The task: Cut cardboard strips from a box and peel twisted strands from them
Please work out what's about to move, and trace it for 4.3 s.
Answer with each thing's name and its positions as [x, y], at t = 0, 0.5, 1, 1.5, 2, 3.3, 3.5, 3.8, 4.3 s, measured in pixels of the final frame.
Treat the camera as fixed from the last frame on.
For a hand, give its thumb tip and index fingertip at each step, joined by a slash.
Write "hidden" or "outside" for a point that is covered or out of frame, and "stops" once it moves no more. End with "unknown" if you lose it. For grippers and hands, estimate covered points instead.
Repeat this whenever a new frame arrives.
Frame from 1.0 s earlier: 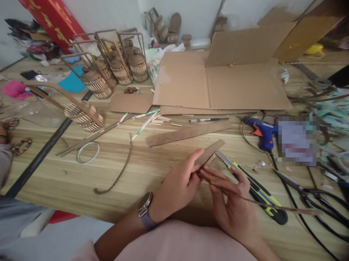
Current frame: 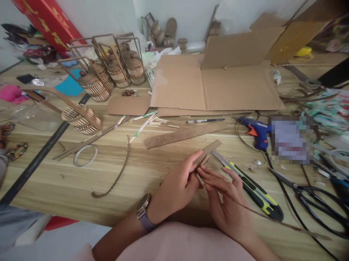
twisted corrugated strand: [254, 212] [253, 208] [257, 211] [256, 210] [251, 200] [254, 208] [251, 208] [246, 193] [215, 174]
thin brown paper strip: hidden hidden hidden hidden hidden hidden hidden [282, 197] [243, 168]
left hand: [195, 175]/[202, 152] [197, 173]/[204, 151] [197, 174]/[204, 152] [196, 174]/[202, 151] [196, 174]/[202, 151] [198, 175]/[203, 154] [196, 175]/[203, 156] [196, 175]/[204, 157] [198, 177]/[206, 160]
right hand: [207, 182]/[203, 183] [205, 180]/[202, 181] [207, 181]/[203, 184] [209, 183]/[204, 184] [206, 181]/[202, 182] [209, 183]/[202, 189] [210, 184]/[198, 183] [216, 183]/[202, 174] [230, 167]/[229, 172]

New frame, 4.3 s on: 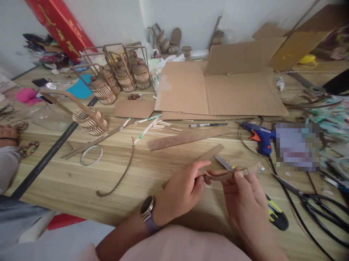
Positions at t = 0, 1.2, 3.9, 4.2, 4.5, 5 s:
narrow cardboard strip: [205, 158] [205, 158] [206, 171] [205, 167] [187, 172] [187, 172]
wide cardboard strip: [189, 136] [189, 136] [189, 136] [189, 136] [193, 135] [207, 130]
twisted corrugated strand: [217, 178] [128, 155] [118, 165] stops
thin brown paper strip: [245, 172] [343, 147] hidden hidden hidden hidden
yellow and black utility knife: [267, 203] [267, 203] [253, 188] [270, 179] [268, 170] [259, 168]
left hand: [200, 179]/[209, 163] [120, 176]/[125, 166] [179, 177]/[184, 175] [167, 165]/[176, 165] [170, 148]/[170, 142] [166, 137]/[165, 139]
right hand: [233, 170]/[232, 176] [301, 176]/[297, 177] [243, 187]/[239, 176] [261, 186]/[253, 175] [248, 179]/[245, 171] [239, 182]/[231, 167]

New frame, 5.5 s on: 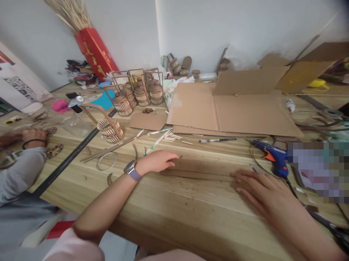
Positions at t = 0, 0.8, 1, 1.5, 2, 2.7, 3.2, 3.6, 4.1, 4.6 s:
wide cardboard strip: [210, 167] [207, 179] [206, 177] [207, 176] [210, 177] [209, 177] [203, 175] stops
left hand: [173, 164]/[178, 161] [175, 187]/[185, 172] [176, 179]/[185, 170] [176, 176]/[189, 168] [176, 181]/[190, 171] [174, 181]/[186, 172] [167, 180]/[177, 171] [166, 181]/[176, 173] stops
right hand: [238, 189]/[232, 178] [236, 192]/[233, 192] [238, 194]/[233, 192] [240, 193]/[233, 187] [241, 190]/[243, 184] [241, 187]/[238, 184] [239, 182]/[238, 184] [239, 183]/[238, 183] [240, 182]/[238, 180] [240, 182]/[239, 180]

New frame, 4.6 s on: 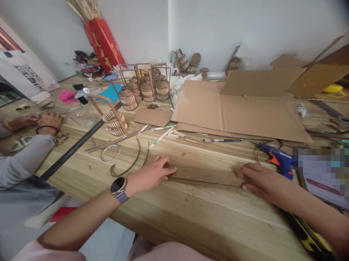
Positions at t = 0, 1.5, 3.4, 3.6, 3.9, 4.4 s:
black and clear pen: [222, 140] [222, 140] hidden hidden [238, 182] [239, 181]
left hand: [166, 176]/[177, 171] [181, 172]/[212, 180] unknown

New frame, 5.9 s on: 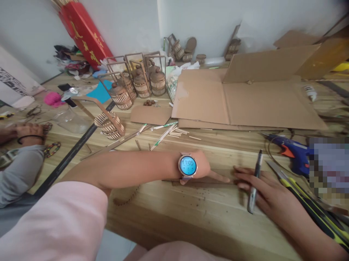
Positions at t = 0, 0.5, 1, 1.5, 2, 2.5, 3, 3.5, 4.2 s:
wide cardboard strip: [212, 177] [220, 178] [219, 177] [219, 179] [219, 179] [221, 179] [225, 179] stops
black and clear pen: [255, 181] [259, 215] [247, 203] [289, 205] [307, 209] [219, 208] [231, 189] [230, 199] [207, 198]
left hand: [181, 174]/[226, 180] [181, 175]/[228, 181] [184, 173]/[230, 183] [183, 174]/[230, 185] [181, 175]/[229, 183] [185, 172]/[230, 181] [183, 170]/[229, 181] [182, 166]/[225, 181] [186, 166]/[225, 182]
right hand: [243, 187]/[234, 178] [237, 203]/[240, 206] [217, 187]/[217, 192] [252, 192]/[252, 195] [274, 197]/[278, 201] [192, 196]/[190, 198] [205, 188]/[208, 196] [199, 189]/[201, 192] [184, 188]/[183, 189]

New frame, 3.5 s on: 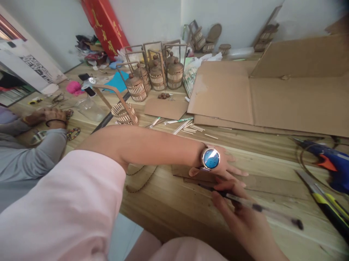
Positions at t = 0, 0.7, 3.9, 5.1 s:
narrow cardboard strip: [252, 197] [252, 197] [252, 197] [230, 187]
wide cardboard strip: [241, 182] [241, 182] [237, 181] [220, 155]
black and clear pen: [251, 206] [223, 200] outside [272, 172]
left hand: [194, 164]/[242, 185] [198, 164]/[241, 186] [203, 164]/[237, 180] [180, 185]/[181, 174]
right hand: [214, 189]/[216, 193] [197, 186]/[197, 188] [335, 213]/[338, 217] [281, 169]/[274, 161]

